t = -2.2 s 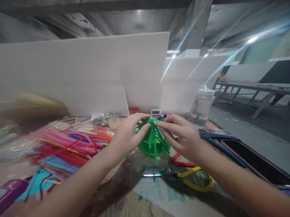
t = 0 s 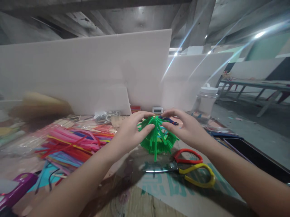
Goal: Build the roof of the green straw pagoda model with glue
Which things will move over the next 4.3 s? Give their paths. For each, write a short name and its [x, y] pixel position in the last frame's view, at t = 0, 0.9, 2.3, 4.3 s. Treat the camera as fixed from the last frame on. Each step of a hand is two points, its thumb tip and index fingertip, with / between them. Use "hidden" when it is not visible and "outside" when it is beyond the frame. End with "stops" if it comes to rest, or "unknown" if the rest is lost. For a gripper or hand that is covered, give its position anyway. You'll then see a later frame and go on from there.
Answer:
left hand: [153, 125]/[156, 117] [154, 125]/[156, 118] [151, 128]/[154, 114] [152, 123]/[152, 112]
right hand: [163, 122]/[163, 117] [164, 129]/[158, 126] [162, 134]/[157, 134] [183, 129]/[181, 129]

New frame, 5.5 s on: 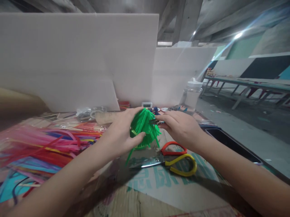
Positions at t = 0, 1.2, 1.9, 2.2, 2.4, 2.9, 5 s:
green straw pagoda model: [145, 128] [145, 129] [145, 129] [143, 127] [144, 124] [145, 124] [142, 123]
small pink thread snips: [157, 122] [158, 123] [158, 123] [162, 116] [166, 110] [164, 128] [164, 128]
left hand: [142, 132]/[145, 109] [142, 133]/[146, 110] [142, 134]/[146, 111] [136, 125]/[141, 107] [133, 121]/[139, 108] [144, 130]/[141, 113] [135, 129]/[138, 118]
right hand: [158, 125]/[156, 119] [159, 125]/[157, 121] [160, 126]/[157, 122] [164, 117]/[161, 112] [167, 114]/[163, 109] [169, 116]/[168, 111] unknown

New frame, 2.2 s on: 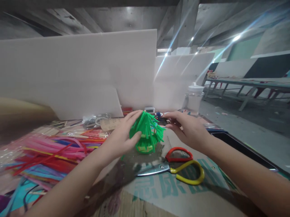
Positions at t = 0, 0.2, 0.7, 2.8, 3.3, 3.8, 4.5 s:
large scissors with red and yellow handles: [169, 166] [169, 166] [169, 166] hidden [172, 159] [175, 150] [179, 134]
small pink thread snips: [165, 121] [168, 115] [168, 133] stops
left hand: [140, 132]/[144, 113] [137, 127]/[142, 114] [148, 136]/[145, 119] [139, 135]/[141, 124] [127, 120]/[120, 125] [121, 110]/[119, 121] [119, 108]/[117, 116]
right hand: [167, 123]/[163, 118] [169, 119]/[166, 114] [172, 121]/[170, 116] unknown

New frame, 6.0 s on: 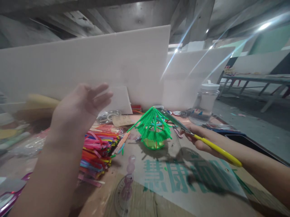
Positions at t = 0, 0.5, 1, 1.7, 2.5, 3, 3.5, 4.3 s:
large scissors with red and yellow handles: [190, 133] [190, 136] [187, 146] [188, 143] [204, 145] [176, 162] stops
left hand: [90, 81]/[91, 93] [132, 115]/[134, 115] [149, 135]/[142, 138] [146, 132]/[142, 136] [146, 122]/[144, 116] [153, 115]/[155, 110] [150, 120]/[152, 110] [151, 122]/[153, 111]
right hand: [191, 145]/[179, 135] [191, 146]/[180, 140] [196, 158]/[182, 150] [191, 154]/[185, 151] [207, 160]/[197, 153] [185, 163]/[173, 155] [161, 129]/[156, 127] [162, 133]/[156, 131]

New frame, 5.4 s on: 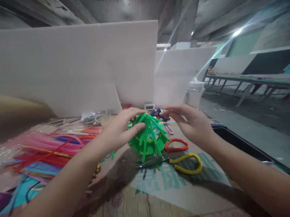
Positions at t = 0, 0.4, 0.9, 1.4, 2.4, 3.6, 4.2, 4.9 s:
green straw pagoda model: [147, 136] [149, 138] [151, 139] [152, 142] [152, 142] [150, 139] [144, 133] [143, 133]
small pink thread snips: [169, 129] [169, 129] [169, 129] [169, 129] [169, 129] hidden [167, 110] [154, 128]
left hand: [145, 124]/[148, 114] [147, 126]/[153, 116] [153, 127]/[155, 118] [150, 126]/[155, 120] [150, 127]/[156, 119] [145, 125]/[151, 115] [141, 117]/[144, 111] [143, 117]/[144, 111]
right hand: [171, 114]/[164, 110] [163, 128]/[151, 125] [165, 127]/[158, 124] [158, 128]/[160, 127] [155, 133]/[154, 128] unknown

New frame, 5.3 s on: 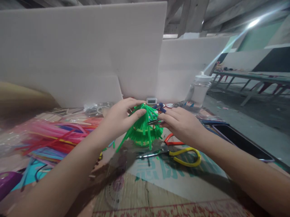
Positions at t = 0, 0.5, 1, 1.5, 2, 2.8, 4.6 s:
green straw pagoda model: [145, 126] [145, 126] [145, 127] [145, 127] [145, 126] [144, 121] [146, 120]
small pink thread snips: [157, 122] [166, 138] hidden hidden hidden hidden [174, 128]
left hand: [146, 110]/[147, 105] [146, 110]/[146, 104] [147, 111]/[148, 104] [147, 111]/[147, 104] [147, 111]/[148, 103] [156, 135]/[149, 144] [141, 117]/[138, 111]
right hand: [160, 123]/[158, 121] [164, 133]/[168, 142] [159, 131]/[162, 138] [159, 131]/[162, 139] [158, 130]/[163, 138] [159, 125]/[164, 133] [177, 154]/[161, 148]

